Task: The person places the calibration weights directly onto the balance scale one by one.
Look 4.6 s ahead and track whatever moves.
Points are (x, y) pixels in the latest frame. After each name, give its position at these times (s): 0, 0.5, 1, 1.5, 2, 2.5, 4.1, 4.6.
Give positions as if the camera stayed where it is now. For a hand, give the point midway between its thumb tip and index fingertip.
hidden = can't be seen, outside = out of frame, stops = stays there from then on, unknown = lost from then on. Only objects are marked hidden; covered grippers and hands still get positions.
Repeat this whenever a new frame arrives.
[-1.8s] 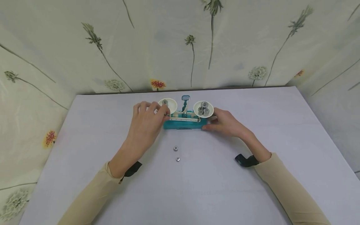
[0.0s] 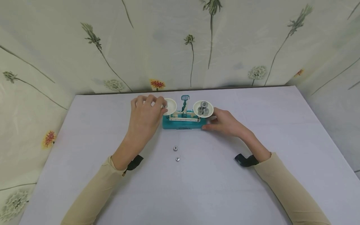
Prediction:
left hand: (173, 108) (173, 110) (175, 114) (175, 118) (178, 125) (180, 130) (184, 142) (184, 144)

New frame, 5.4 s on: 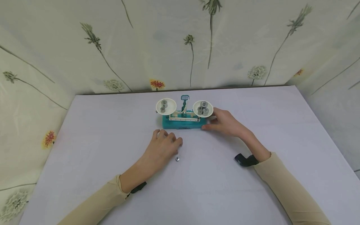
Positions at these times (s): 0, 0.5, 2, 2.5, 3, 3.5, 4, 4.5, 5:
small silver calibration weight: hidden hidden hidden hidden hidden hidden (171, 131) (171, 127) (169, 123)
left hand: (185, 147) (184, 148) (181, 145) (181, 141) (178, 136) (176, 132) (179, 129) (178, 127) (177, 124)

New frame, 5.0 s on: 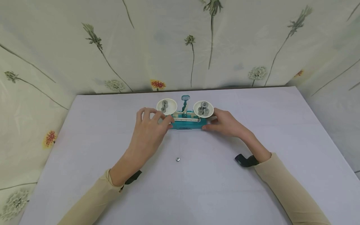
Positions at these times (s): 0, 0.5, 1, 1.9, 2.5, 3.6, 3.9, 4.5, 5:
small silver calibration weight: (170, 123) (169, 119) (167, 115) (166, 109) hidden hidden (168, 109) stops
left hand: (178, 124) (176, 120) (175, 116) (176, 110) (175, 109) (178, 116) (180, 121) (183, 128) (185, 131)

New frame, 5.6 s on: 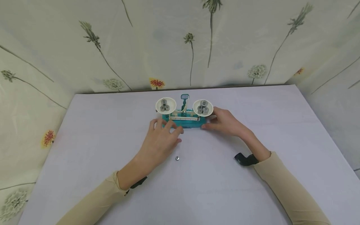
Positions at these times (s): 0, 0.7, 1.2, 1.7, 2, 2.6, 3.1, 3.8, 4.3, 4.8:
left hand: (187, 136) (188, 140) (189, 145) (190, 148) (190, 149) (188, 150) (187, 148) (185, 147) (183, 144) (181, 144)

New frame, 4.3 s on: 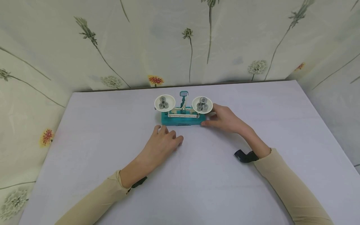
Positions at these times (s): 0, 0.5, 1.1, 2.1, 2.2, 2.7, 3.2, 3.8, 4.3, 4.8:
left hand: (182, 142) (181, 141) (181, 138) (179, 131) (178, 129) (175, 123) (174, 117) (172, 112) (172, 110) (171, 109)

